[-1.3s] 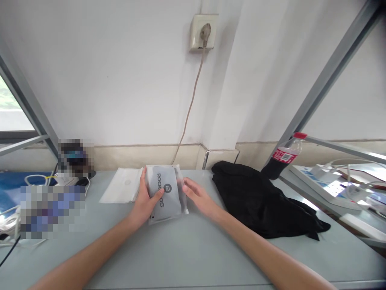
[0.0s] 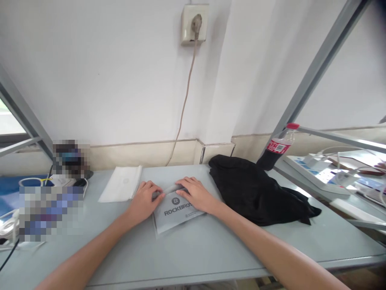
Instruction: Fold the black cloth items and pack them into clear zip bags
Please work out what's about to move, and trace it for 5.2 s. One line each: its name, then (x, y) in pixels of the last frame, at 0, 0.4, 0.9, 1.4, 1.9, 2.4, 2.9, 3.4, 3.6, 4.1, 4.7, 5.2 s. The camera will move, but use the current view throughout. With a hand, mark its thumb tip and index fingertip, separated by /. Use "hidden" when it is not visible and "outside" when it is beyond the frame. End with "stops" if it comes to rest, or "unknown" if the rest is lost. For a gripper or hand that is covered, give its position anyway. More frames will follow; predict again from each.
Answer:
frosted ROCKBROS zip bag: (176, 209) (172, 205) (166, 189) (169, 200) (177, 245) (169, 236) (177, 180) (159, 183) (152, 181) (144, 180) stops
left hand: (164, 193)/(162, 193) (162, 188)/(159, 190) (156, 183)/(158, 184) (149, 179)/(147, 181) (166, 193)/(165, 200) (169, 198)/(160, 206) (149, 179)/(148, 177) (163, 195)/(166, 181) (159, 192)/(163, 188) (159, 192)/(160, 187) stops
right hand: (177, 192)/(175, 186) (179, 184)/(182, 184) (183, 180)/(180, 178) (185, 171)/(185, 172) (172, 193)/(178, 199) (174, 187)/(179, 193) (195, 167)/(197, 175) (172, 197)/(177, 200) (175, 189)/(175, 184) (212, 161)/(209, 160) (236, 160)/(235, 160) (236, 157)/(239, 156)

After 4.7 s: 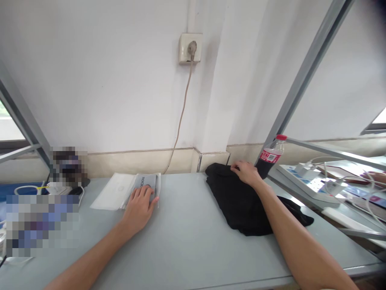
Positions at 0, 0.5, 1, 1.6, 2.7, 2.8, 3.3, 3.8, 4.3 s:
black cloth item: (241, 201) (241, 200) (223, 209) (189, 225) (187, 205) (186, 209) (188, 212) (187, 235) (184, 237)
left hand: (156, 197)/(154, 196) (157, 198)/(155, 196) (159, 198)/(156, 185) (163, 191)/(163, 191) (159, 212)/(167, 217) (161, 223)/(171, 228) (165, 229)/(172, 235) (172, 217)/(175, 219) (177, 187)/(173, 183)

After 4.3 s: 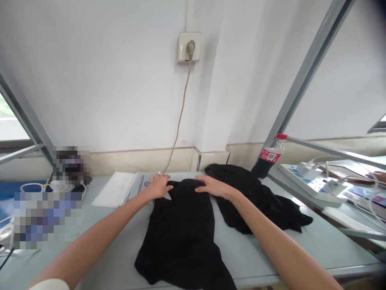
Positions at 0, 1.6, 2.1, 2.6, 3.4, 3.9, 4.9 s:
black cloth item: (182, 234) (179, 190) (181, 204) (183, 218) (187, 217) (189, 197) (180, 210)
frosted ROCKBROS zip bag: hidden hidden hidden hidden (114, 188) (119, 193) (164, 181)
left hand: (176, 186)/(172, 181) (168, 187)/(168, 187) (172, 192)/(167, 187) (171, 203)/(171, 196) (179, 208)/(174, 198) (135, 177)/(131, 178) (161, 194)/(160, 198)
right hand: (194, 190)/(194, 188) (193, 208)/(185, 195) (190, 189)/(194, 189) (184, 218)/(181, 206) (182, 214)/(185, 207) (182, 187)/(183, 191) (171, 195)/(171, 196)

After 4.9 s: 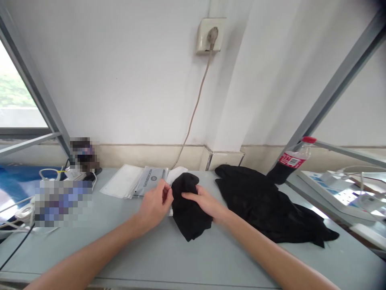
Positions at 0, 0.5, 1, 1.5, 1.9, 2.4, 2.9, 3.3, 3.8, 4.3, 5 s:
black cloth item: (189, 208) (196, 213) (195, 221) (194, 220) (194, 217) (198, 219) (201, 219) (202, 219) (202, 213) (199, 195) (203, 220)
frosted ROCKBROS zip bag: (175, 177) (174, 178) (177, 183) (177, 183) (177, 184) (177, 186) (172, 184) (172, 187) (168, 180) (165, 173) (178, 192)
left hand: (170, 190)/(168, 194) (176, 196)/(177, 199) (176, 196)/(178, 201) (170, 182)/(159, 164) (166, 179)/(161, 183) (168, 180)/(166, 183) (161, 176)/(162, 178) (161, 178)/(164, 180) (158, 174)/(158, 179) (156, 171)/(157, 169) (169, 201)/(174, 177)
right hand: (180, 192)/(180, 193) (185, 194)/(185, 196) (181, 199)/(176, 197) (183, 199)/(174, 183) (184, 193)/(176, 185) (194, 203)/(184, 201) (188, 201)/(177, 191) (187, 201)/(176, 191) (194, 195)/(183, 189) (195, 178)/(194, 177) (186, 184)/(184, 192)

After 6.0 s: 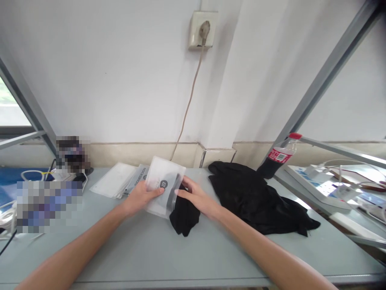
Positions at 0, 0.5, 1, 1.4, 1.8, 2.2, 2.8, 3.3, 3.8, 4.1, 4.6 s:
black cloth item: (183, 210) (179, 201) (179, 187) (181, 175) (183, 175) (184, 178) (184, 194) (184, 206) (179, 204) (180, 209) hidden
frosted ROCKBROS zip bag: (163, 188) (158, 185) (155, 181) (160, 185) (162, 189) (163, 191) (165, 200) (169, 207) (175, 202) (180, 207) (175, 198)
left hand: (165, 189)/(166, 186) (163, 183)/(162, 181) (162, 183)/(161, 177) (166, 187)/(166, 181) (162, 183)/(169, 185) (160, 177)/(164, 180) (159, 177)/(169, 184) (169, 183)/(171, 195) (176, 196)/(176, 188) (180, 205)/(179, 196) (175, 196)/(176, 194)
right hand: (175, 190)/(172, 182) (177, 197)/(172, 185) (181, 181)/(181, 175) (186, 176)/(185, 171) (181, 182)/(179, 178) (179, 185)/(177, 174) (178, 197)/(174, 190) (177, 220)/(172, 206) (175, 196)/(169, 194) (175, 194)/(176, 195) (178, 199)/(171, 190)

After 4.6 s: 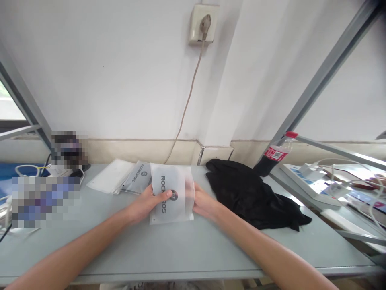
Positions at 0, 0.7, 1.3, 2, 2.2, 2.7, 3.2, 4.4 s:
frosted ROCKBROS zip bag: (172, 193) (158, 184) (170, 196) (171, 220) (169, 245) (177, 197) (150, 171) (142, 179)
left hand: (172, 192)/(173, 190) (160, 175)/(160, 177) (160, 182)/(156, 186) (163, 198)/(164, 200) (169, 194)/(164, 200) (155, 186)/(149, 192) (140, 155)/(135, 148) (149, 173)/(149, 162)
right hand: (175, 194)/(169, 186) (169, 194)/(165, 178) (179, 179)/(178, 172) (175, 181)/(181, 186) (162, 207)/(170, 206) (187, 168)/(193, 175) (170, 186)/(168, 188) (159, 210)/(152, 215)

